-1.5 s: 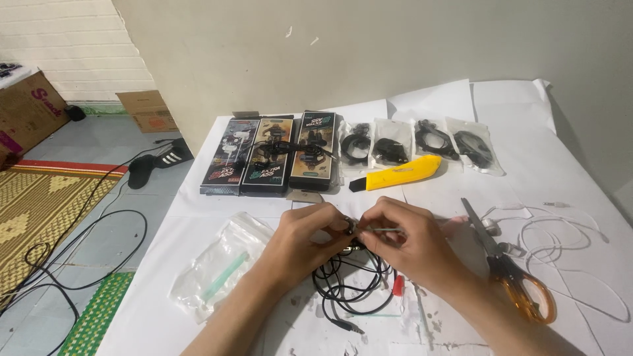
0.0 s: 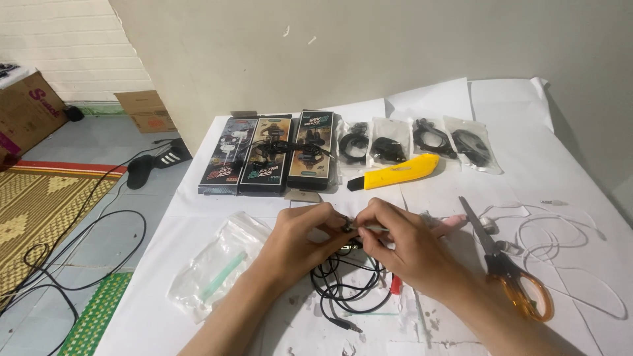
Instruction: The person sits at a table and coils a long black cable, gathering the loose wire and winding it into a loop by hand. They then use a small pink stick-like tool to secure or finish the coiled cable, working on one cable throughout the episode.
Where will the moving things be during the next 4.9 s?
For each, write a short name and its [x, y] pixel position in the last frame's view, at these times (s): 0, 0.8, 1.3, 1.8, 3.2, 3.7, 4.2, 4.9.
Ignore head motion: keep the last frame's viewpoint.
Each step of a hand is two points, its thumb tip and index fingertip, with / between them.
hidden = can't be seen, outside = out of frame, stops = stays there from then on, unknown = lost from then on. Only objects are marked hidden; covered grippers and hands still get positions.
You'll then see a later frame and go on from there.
right hand: [360, 237]/[359, 229] [361, 227]/[357, 228] [366, 218]/[356, 222] [361, 223]/[354, 229] [360, 226]/[357, 230] [360, 223]/[355, 228] [369, 224]/[358, 229] [372, 220]/[365, 226]

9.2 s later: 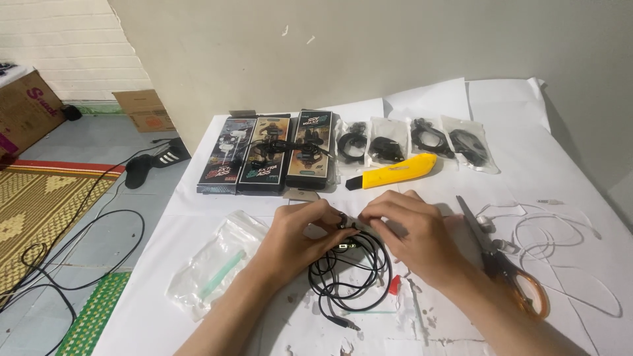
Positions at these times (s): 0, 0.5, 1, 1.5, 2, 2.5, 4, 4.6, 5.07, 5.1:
thin pale stick tool: hidden hidden hidden hidden [390, 192] [385, 213] hidden hidden [366, 225] [366, 226]
left hand: [352, 234]/[339, 226] [348, 233]/[337, 225] [349, 232]/[338, 225] [352, 233]/[339, 223] [346, 226]/[352, 220] [350, 228]/[352, 215] [351, 236]/[345, 228] [345, 241]/[340, 219] [344, 237]/[345, 215] [344, 237]/[345, 215]
right hand: [372, 218]/[358, 219] [373, 218]/[359, 218] [369, 220]/[357, 221] [367, 225]/[354, 225] [391, 197]/[383, 193] [372, 214]/[369, 216] [355, 227]/[350, 227] [350, 240]/[352, 237] [355, 233]/[345, 219] [356, 232]/[344, 220]

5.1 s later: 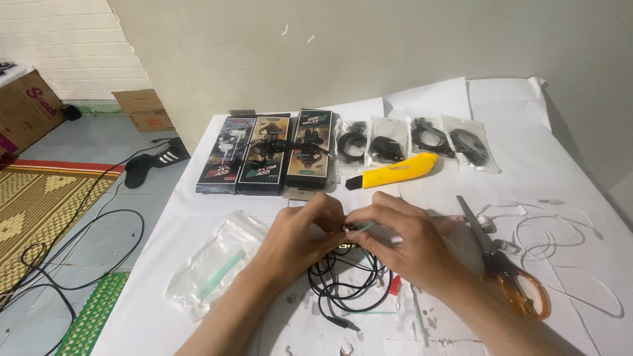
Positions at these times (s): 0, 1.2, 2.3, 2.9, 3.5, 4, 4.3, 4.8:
thin pale stick tool: [366, 226] [404, 219] [403, 237] [400, 234] [399, 234] stops
left hand: [344, 237]/[345, 215] [354, 233]/[348, 215] [353, 236]/[346, 219] [351, 236]/[349, 220] [352, 238]/[348, 225] [350, 240]/[352, 228] [350, 240]/[346, 230] [349, 237]/[341, 231]
right hand: [356, 232]/[344, 220] [357, 223]/[364, 226] [358, 232]/[355, 230] stops

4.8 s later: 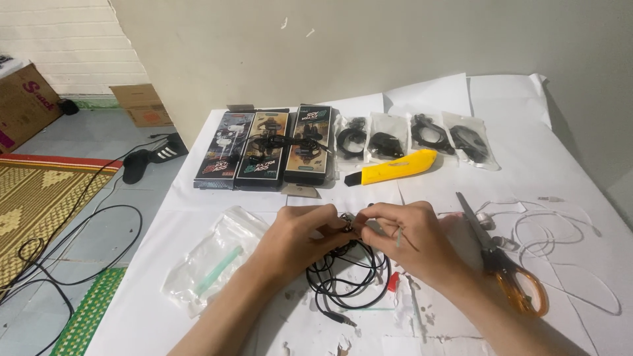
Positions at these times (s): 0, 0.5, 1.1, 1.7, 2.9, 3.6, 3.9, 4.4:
black earphone cable: [347, 269] [348, 269] [350, 269] [349, 270] [355, 250] [351, 277] stops
thin pale stick tool: [398, 234] [397, 237] [400, 240] [406, 230] [409, 216] [405, 232] [403, 240] [399, 238]
left hand: [349, 234]/[342, 228] [351, 235]/[340, 230] [351, 236]/[341, 233] [347, 237]/[348, 223] [353, 216]/[359, 204] [347, 241]/[352, 230] [350, 243]/[357, 229] [351, 249]/[352, 234]
right hand: [361, 227]/[360, 225] [363, 229]/[358, 223] [361, 232]/[355, 226] [362, 232]/[359, 223] [364, 213]/[363, 206] [366, 236]/[366, 226] [363, 239]/[364, 232] [359, 240]/[360, 231]

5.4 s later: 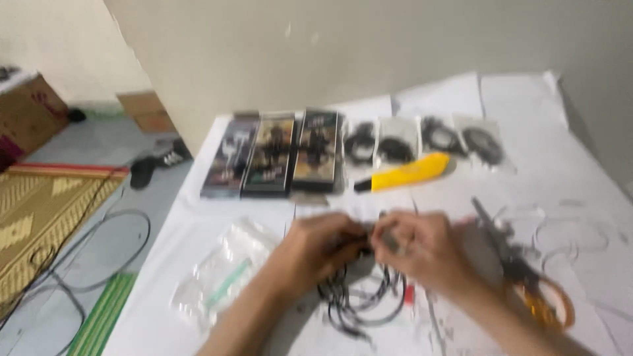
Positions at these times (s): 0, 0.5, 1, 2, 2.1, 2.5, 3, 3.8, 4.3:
left hand: [359, 252]/[363, 238] [355, 228]/[357, 234] [354, 241]/[351, 235] [354, 236]/[351, 234] [354, 236]/[351, 234] [353, 238]/[353, 236] [355, 243]/[354, 238] [349, 247]/[355, 237] [353, 248]/[359, 234]
right hand: [375, 252]/[378, 248] [368, 234]/[369, 231] [371, 233]/[369, 229] [369, 231]/[369, 231] [370, 227]/[371, 227] [370, 228]/[370, 228] [370, 233]/[370, 230] [367, 238]/[367, 231] [369, 240]/[370, 230]

